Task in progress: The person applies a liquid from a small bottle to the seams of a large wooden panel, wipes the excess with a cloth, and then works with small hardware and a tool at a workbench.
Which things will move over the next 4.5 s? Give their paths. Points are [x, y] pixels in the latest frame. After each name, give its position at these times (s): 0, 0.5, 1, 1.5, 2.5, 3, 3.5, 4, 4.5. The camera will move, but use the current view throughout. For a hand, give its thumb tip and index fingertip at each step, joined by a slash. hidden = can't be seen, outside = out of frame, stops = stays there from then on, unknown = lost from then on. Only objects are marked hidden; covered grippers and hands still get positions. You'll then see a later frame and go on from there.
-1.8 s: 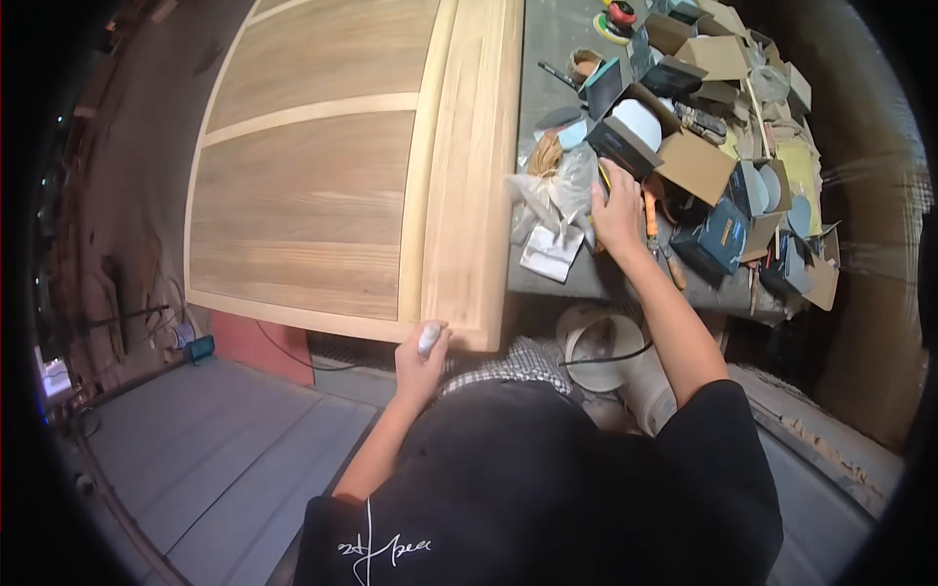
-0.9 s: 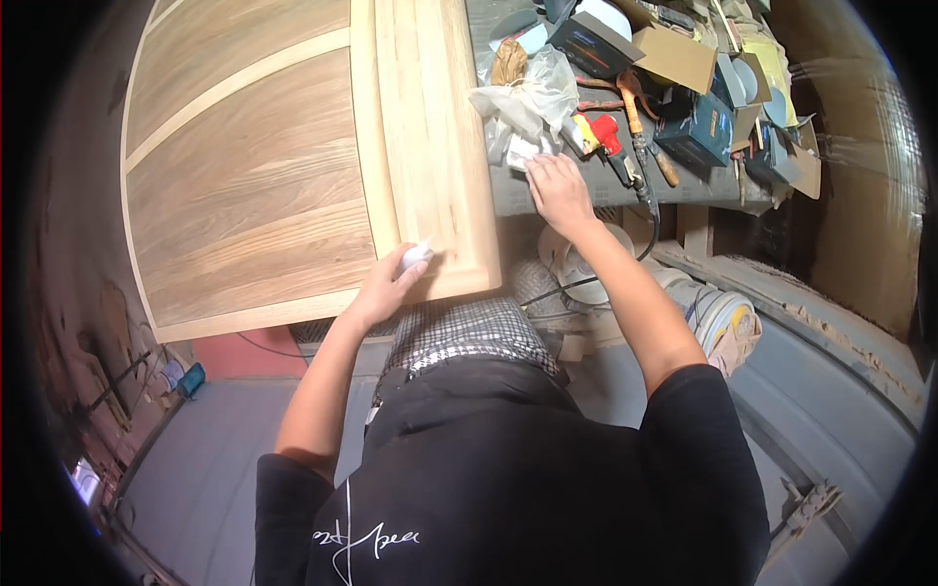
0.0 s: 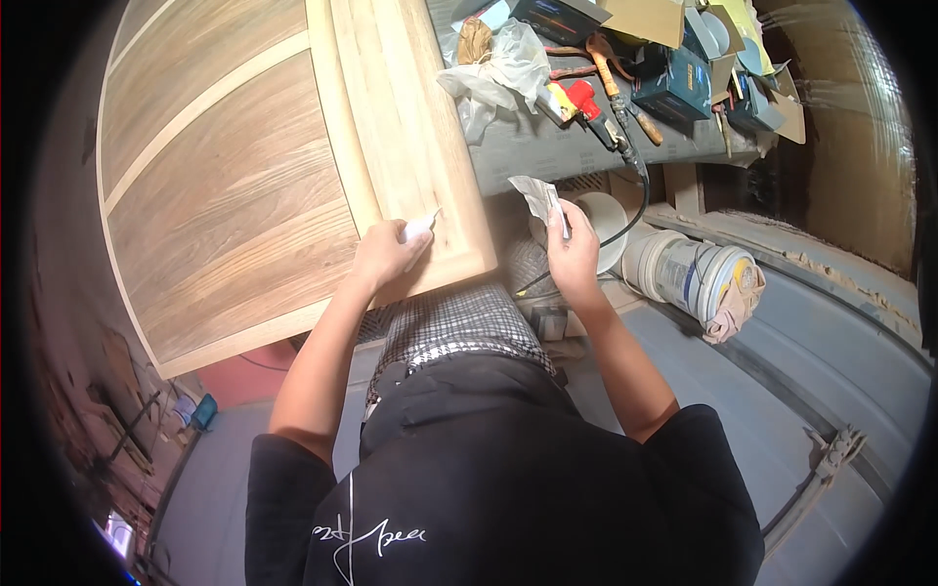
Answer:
small white glue bottle: [418, 229] [415, 232] [403, 213] [418, 247] [372, 267] [369, 285] [377, 284] [391, 276] [381, 268]
white piece of sandpaper: [539, 199] [544, 208] [530, 213] [476, 260] [434, 275] [438, 309] [445, 285] [445, 282] [447, 257]
left hand: [428, 234]/[405, 241] [427, 236]/[406, 241] [420, 216]/[407, 215] [452, 252]/[447, 246] [405, 261]/[395, 259] [406, 288]/[392, 281] [411, 285]/[406, 281] [422, 282]/[414, 279] [402, 271]/[394, 268]
right hand: [555, 213]/[555, 203] [559, 220]/[559, 212] [553, 223]/[549, 215] [491, 246]/[474, 235] [434, 282]/[439, 252] [446, 278]/[426, 276] [440, 290]/[447, 256] [431, 281]/[440, 266] [433, 256]/[445, 243]

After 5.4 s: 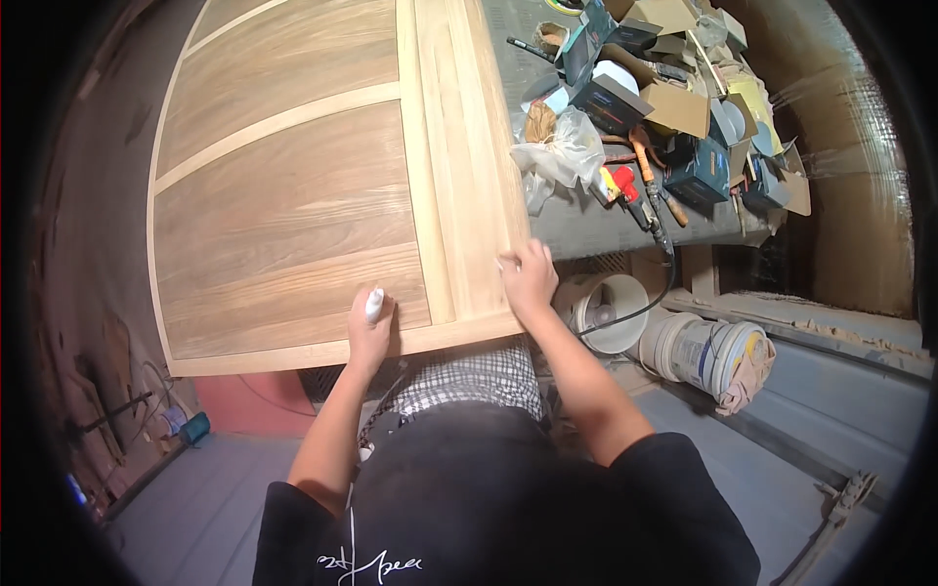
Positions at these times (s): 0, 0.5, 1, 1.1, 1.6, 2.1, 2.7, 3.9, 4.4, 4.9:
small white glue bottle: [375, 303] [384, 299] [377, 303] [377, 301] [373, 303] [372, 312] [372, 307] [373, 315] [373, 308] [425, 320]
white piece of sandpaper: [507, 261] [512, 255] [510, 274] [509, 245] [503, 235] [511, 278] [500, 243] [513, 289] [498, 245] [501, 234]
left hand: [390, 303]/[386, 303] [399, 306]/[391, 300] [395, 306]/[388, 302] [397, 305]/[389, 301] [392, 301]/[383, 296] [388, 308]/[383, 307] [390, 306]/[384, 305] [388, 311]/[385, 309] [391, 304]/[387, 304] [426, 318]/[428, 298]
right hand: [505, 262]/[509, 262] [508, 258]/[515, 258] [503, 269]/[513, 270] [503, 252]/[512, 254] [502, 235]/[511, 236] [500, 266]/[509, 264] [499, 250]/[505, 250] [502, 280]/[509, 279] [502, 247]/[505, 246] [501, 223]/[510, 225]

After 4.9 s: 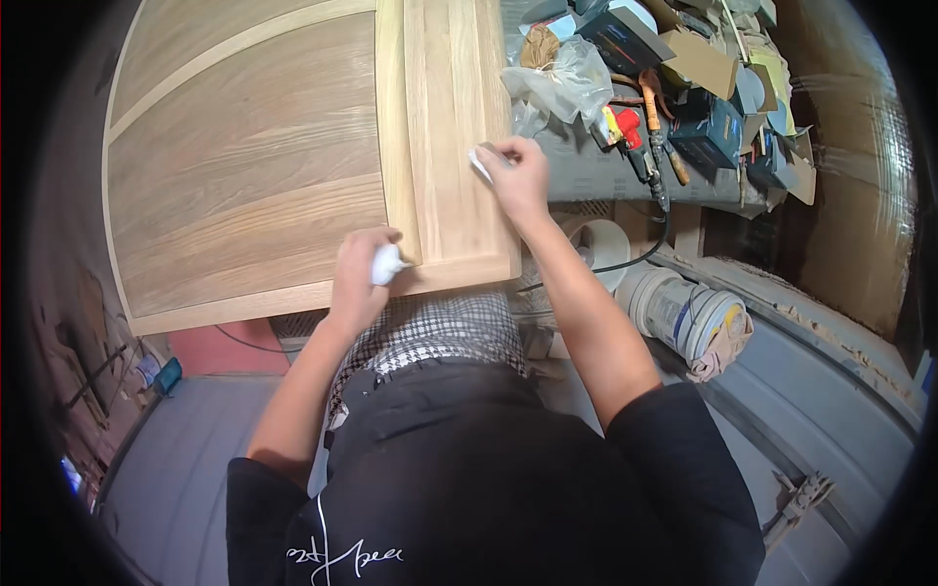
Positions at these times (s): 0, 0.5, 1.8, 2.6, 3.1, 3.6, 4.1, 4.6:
small white glue bottle: [387, 264] [472, 253] [444, 232] [445, 228] [417, 199] [387, 202] [392, 201] [393, 197]
white piece of sandpaper: [481, 166] [537, 229] [501, 243] [501, 242] [492, 224] [486, 217] [485, 207] [477, 175]
left hand: [388, 261]/[390, 239] [455, 249]/[458, 232] [450, 239]/[428, 239] [454, 233]/[428, 238] [425, 201]/[415, 195] [400, 202]/[390, 188] [403, 204]/[396, 189] [405, 202]/[399, 188]
right hand: [481, 153]/[492, 156] [534, 216]/[542, 223] [494, 232]/[502, 237] [492, 234]/[501, 237] [484, 215]/[496, 216] [477, 204]/[486, 207] [477, 201]/[486, 205] [476, 177]/[487, 180]

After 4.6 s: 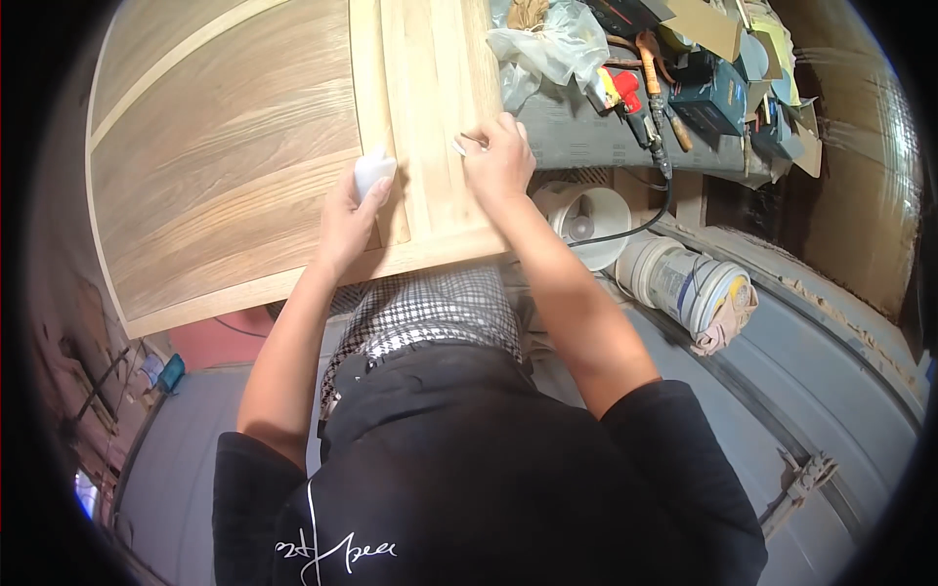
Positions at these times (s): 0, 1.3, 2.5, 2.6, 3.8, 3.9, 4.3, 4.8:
small white glue bottle: [374, 174] [373, 180] [374, 182] [374, 179] [453, 231] [455, 226] [448, 228] [432, 204]
white piece of sandpaper: [463, 145] [476, 205] [467, 145] [461, 146] [520, 218] [520, 218] [509, 226] [513, 235]
left hand: [386, 179]/[380, 164] [382, 185]/[375, 169] [389, 190]/[379, 175] [390, 189]/[380, 174] [449, 230]/[451, 208] [449, 224]/[451, 202] [443, 234]/[449, 212] [440, 213]/[414, 213]
right hand: [463, 147]/[474, 150] [468, 187]/[477, 188] [464, 158]/[473, 156] [462, 144]/[471, 141] [521, 204]/[530, 207] [520, 207]/[529, 209] [507, 214]/[515, 214] [506, 221]/[516, 221]

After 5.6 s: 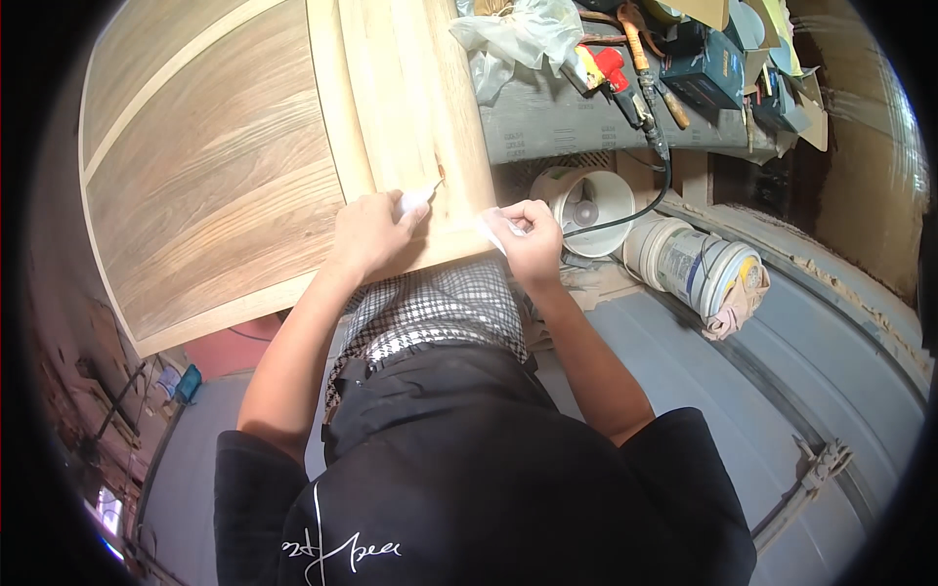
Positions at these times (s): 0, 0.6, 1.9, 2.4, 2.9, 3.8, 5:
small white glue bottle: [416, 201] [357, 178] [368, 193] [377, 198] [369, 198] [437, 223] [429, 255]
white piece of sandpaper: [497, 229] [445, 156] [452, 182] [460, 188] [440, 138] [505, 204] [516, 229]
left hand: [424, 207]/[397, 215] [363, 175]/[362, 174] [381, 200]/[373, 192] [393, 207]/[383, 196] [390, 203]/[383, 197] [430, 226]/[431, 204] [430, 254]/[438, 234]
right hand: [490, 217]/[501, 216] [442, 155]/[452, 158] [445, 177]/[454, 180] [452, 181]/[464, 182] [436, 129]/[447, 131] [503, 193]/[513, 194] [515, 217]/[521, 220]

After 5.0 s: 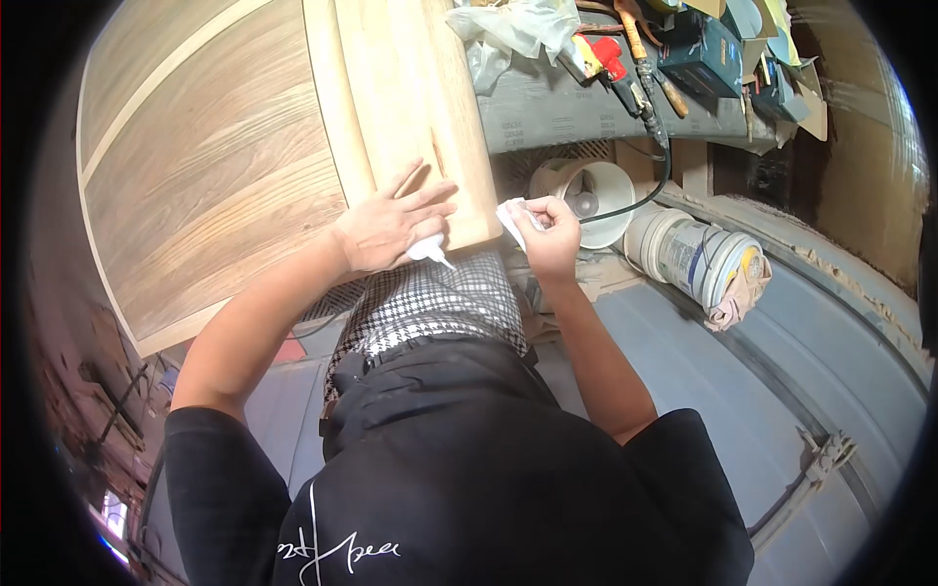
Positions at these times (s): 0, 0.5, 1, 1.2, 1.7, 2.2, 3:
small white glue bottle: [427, 248] [430, 239] [374, 229] [367, 219] [467, 56] outside outside
white piece of sandpaper: [514, 220] [515, 231] [524, 173] [584, 105] outside stops
left hand: [428, 247]/[435, 227] [432, 253]/[444, 213] [392, 228]/[390, 207] [387, 221]/[382, 209] [495, 63]/[495, 49] [281, 148]/[238, 143] [332, 189]/[282, 186]
right hand: [513, 207]/[519, 210] [511, 202]/[489, 206] [533, 151]/[520, 141] [608, 81]/[598, 74] [532, 40]/[517, 2] outside [618, 60]/[618, 42]

